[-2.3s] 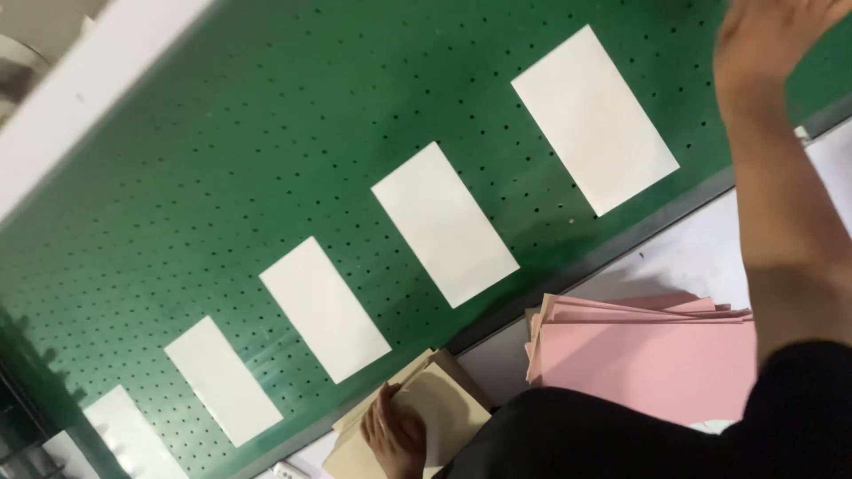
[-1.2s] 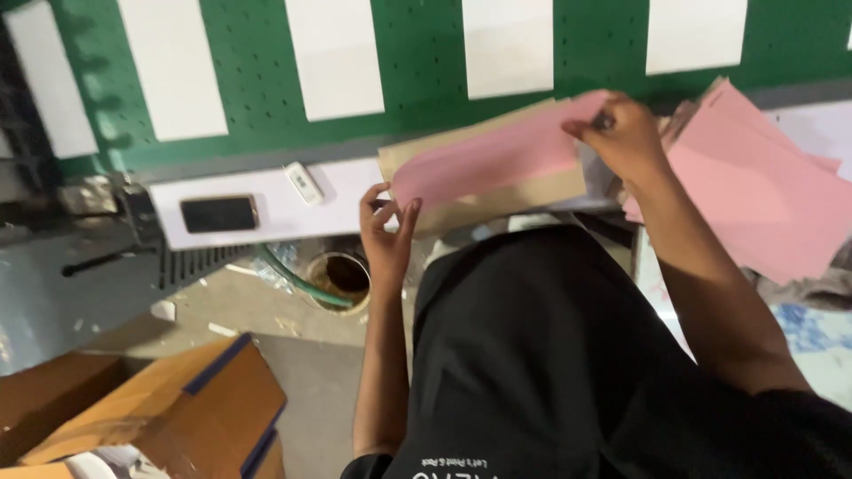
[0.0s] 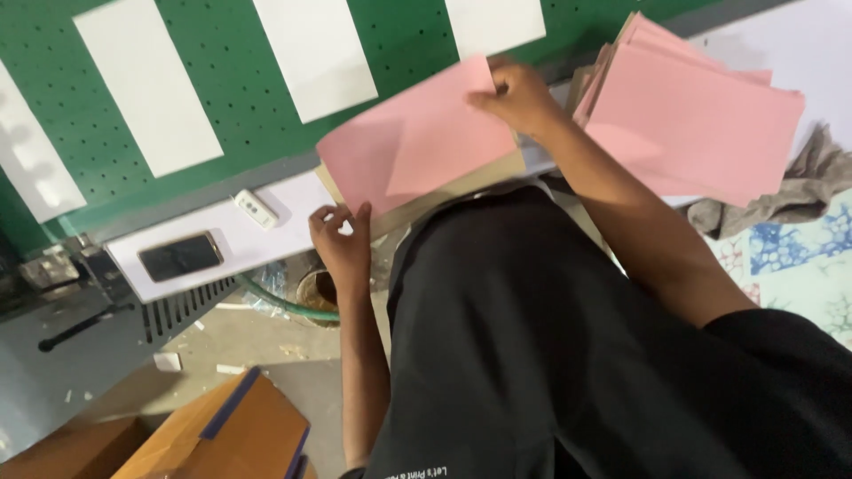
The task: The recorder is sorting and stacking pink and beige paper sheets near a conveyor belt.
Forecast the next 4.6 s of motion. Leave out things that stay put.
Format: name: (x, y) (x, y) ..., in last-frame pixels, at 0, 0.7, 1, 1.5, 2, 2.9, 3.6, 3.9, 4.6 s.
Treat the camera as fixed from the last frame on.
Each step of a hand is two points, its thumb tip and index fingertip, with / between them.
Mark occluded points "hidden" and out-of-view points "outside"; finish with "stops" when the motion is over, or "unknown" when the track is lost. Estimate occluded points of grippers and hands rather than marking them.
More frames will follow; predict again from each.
pink sheet with white back: (418, 137) (423, 161) (430, 159) (446, 158) (443, 146) (450, 144) (479, 143) (711, 103) (758, 89)
beige cardboard sheet: (446, 194) (425, 157) (431, 158) (449, 154) (442, 145) (447, 144) (459, 151) (673, 114) hidden
left hand: (368, 209)/(355, 219) (368, 217)/(353, 226) (371, 214)/(354, 219) (381, 212)/(363, 208) (379, 202)/(364, 200) (386, 204)/(330, 181) (411, 197)/(381, 157) (567, 112)/(506, 48) (651, 110)/(676, 40)
right hand: (467, 100)/(481, 101) (486, 136)/(499, 123) (490, 135)/(498, 120) (504, 136)/(510, 118) (514, 167)/(557, 107) (503, 162)/(529, 112) (556, 118)/(602, 76) (795, 92)/outside unknown

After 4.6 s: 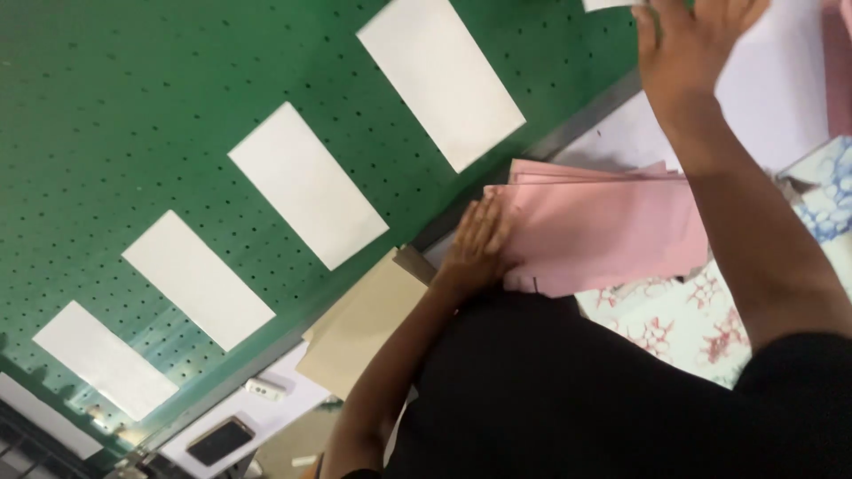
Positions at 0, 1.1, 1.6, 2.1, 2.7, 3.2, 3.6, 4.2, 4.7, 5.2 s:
pink sheet with white back: (596, 234) (614, 305) (642, 303) (589, 299) (515, 293) stops
pink sheet with white back: hidden (556, 224) hidden hidden (445, 314) (441, 279) (385, 281) (389, 280) (387, 291) (382, 320)
left hand: (522, 259)/(514, 210) (391, 261)/(314, 239) (561, 300)/(620, 297) (492, 288)/(506, 248) (345, 383)/(360, 361) (375, 329)/(374, 322) (338, 369)/(335, 369) (338, 374)/(328, 376) (339, 373)/(328, 376) (371, 370)/(357, 346)

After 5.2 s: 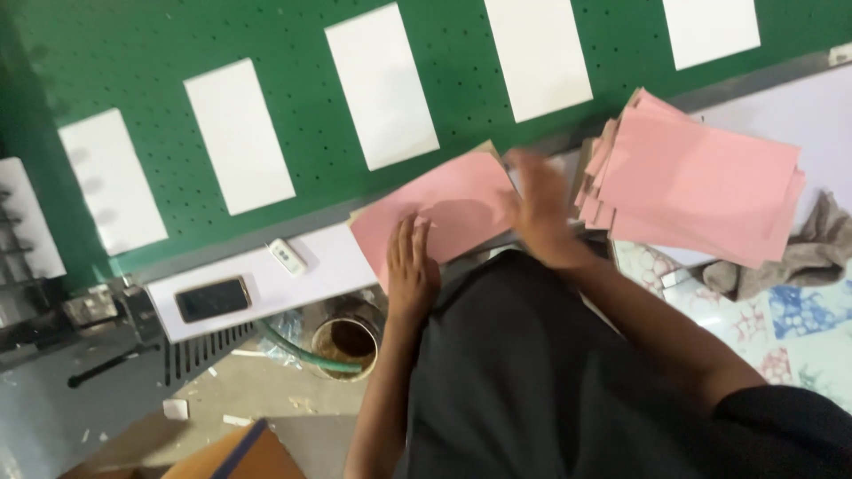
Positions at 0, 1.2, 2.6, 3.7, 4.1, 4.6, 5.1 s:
pink sheet with white back: (437, 216) (741, 153) (715, 200) stops
pink sheet with white back: hidden outside (498, 150) (450, 198) (444, 207) (451, 210) (453, 220)
beige cardboard sheet: (437, 213) (791, 138) hidden hidden hidden hidden hidden
beige cardboard sheet: hidden (473, 210) (473, 210) (473, 210) (473, 210) (451, 207) (450, 218)
left hand: (421, 254)/(421, 220) (640, 157)/(641, 90) (422, 211)/(418, 209) (391, 249)/(373, 249) (393, 249)/(366, 241) (431, 246)/(432, 220) (428, 252)/(381, 233)
right hand: (491, 192)/(514, 150) outside (579, 165)/(583, 147) (516, 190)/(531, 180) (512, 194)/(534, 187) (476, 223)/(479, 185) (497, 203)/(539, 152)

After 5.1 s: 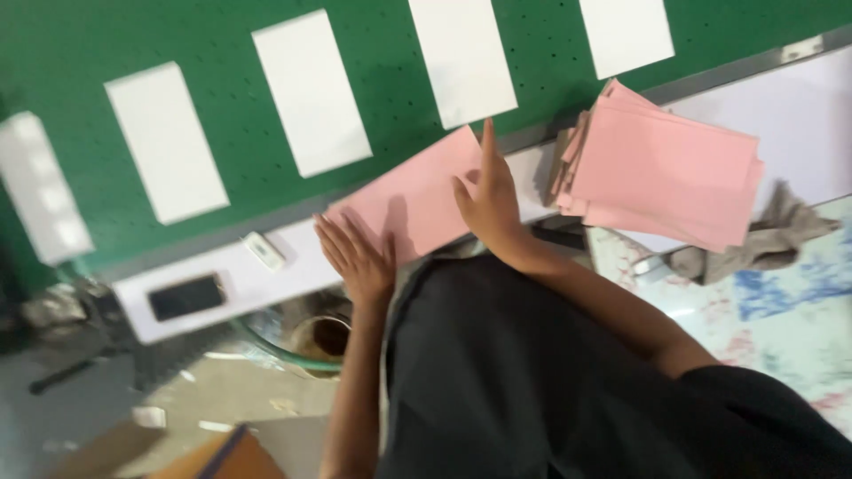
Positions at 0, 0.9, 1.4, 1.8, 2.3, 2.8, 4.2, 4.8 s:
pink sheet with white back: (410, 200) (680, 148) stops
pink sheet with white back: (462, 56) (462, 56) outside (514, 195) (413, 181) (409, 188) (427, 164) (436, 164)
beige cardboard sheet: hidden (436, 216) (436, 216) (436, 216) (436, 216) (436, 216) (427, 170) (434, 167)
left hand: (388, 234)/(338, 216) (457, 155)/(425, 125) (472, 128)/(463, 107) (427, 162)/(403, 131) (355, 251)/(350, 253) (355, 256)/(338, 255) (397, 233)/(407, 196) (391, 223)/(345, 201)
right hand: (452, 180)/(487, 125) (719, 30)/outside outside (581, 212)/(588, 206) (461, 158)/(469, 153) (458, 167)/(460, 150) (404, 200)/(402, 152) (522, 125)/(563, 78)

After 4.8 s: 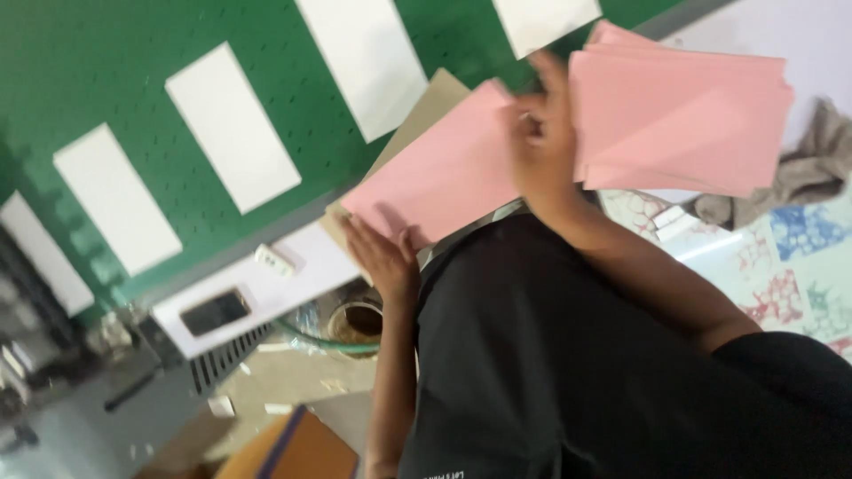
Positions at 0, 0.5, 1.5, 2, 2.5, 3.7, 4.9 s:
pink sheet with white back: (439, 166) (709, 147) (709, 147) (709, 147) (709, 147) (709, 147) hidden
pink sheet with white back: hidden outside (537, 161) (489, 177) (432, 207) (417, 218) (684, 153)
beige cardboard sheet: (426, 113) (449, 163) (438, 262) (438, 262) (438, 262) (411, 232) (694, 157)
left hand: (405, 228)/(357, 214) (402, 209)/(365, 195) (427, 143)/(426, 108) (407, 240)/(403, 229) (388, 281)/(376, 286) (381, 281)/(326, 283) (435, 198)/(397, 180)
right hand: (521, 113)/(558, 58) (745, 56)/outside (587, 216)/(623, 205) (555, 173)/(559, 153) (482, 176)/(498, 163) (453, 207)/(452, 168) (654, 124)/(718, 76)

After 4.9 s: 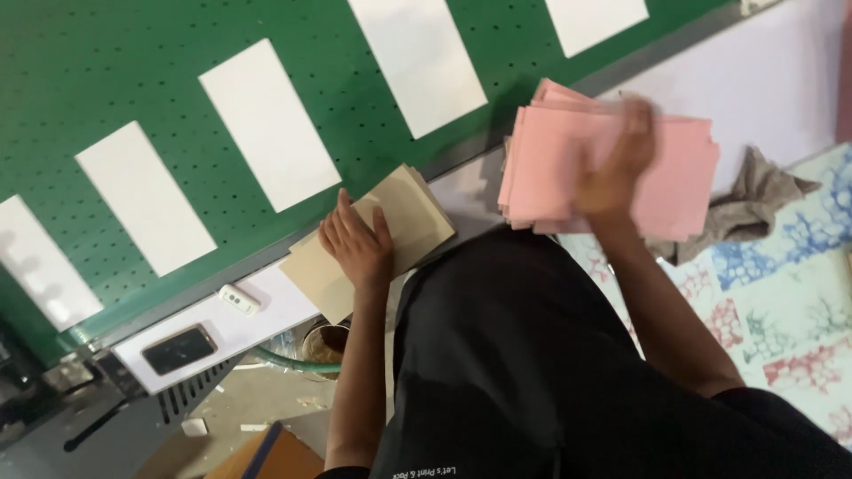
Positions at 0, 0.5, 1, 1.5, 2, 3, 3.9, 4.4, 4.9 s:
pink sheet with white back: (419, 60) (419, 21) (414, 200) (409, 218) (377, 242) (372, 242) (388, 237) (447, 200) (589, 198)
beige cardboard sheet: (379, 237) (379, 237) (379, 237) (379, 237) (379, 237) (379, 237) (390, 235) (449, 200) hidden
left hand: (376, 209)/(339, 191) (373, 206)/(337, 194) (358, 173)/(352, 152) (344, 280)/(342, 271) (325, 303)/(318, 305) (322, 298)/(308, 300) (356, 281)/(325, 252) (363, 269)/(297, 264) (357, 259)/(320, 246)
right hand: (575, 143)/(622, 102) (456, 53)/(455, 43) (450, 214)/(451, 198) (469, 198)/(473, 182) (422, 215)/(437, 208) (418, 211)/(429, 198) (397, 247)/(415, 200) (524, 184)/(567, 150) (629, 131)/(665, 90)

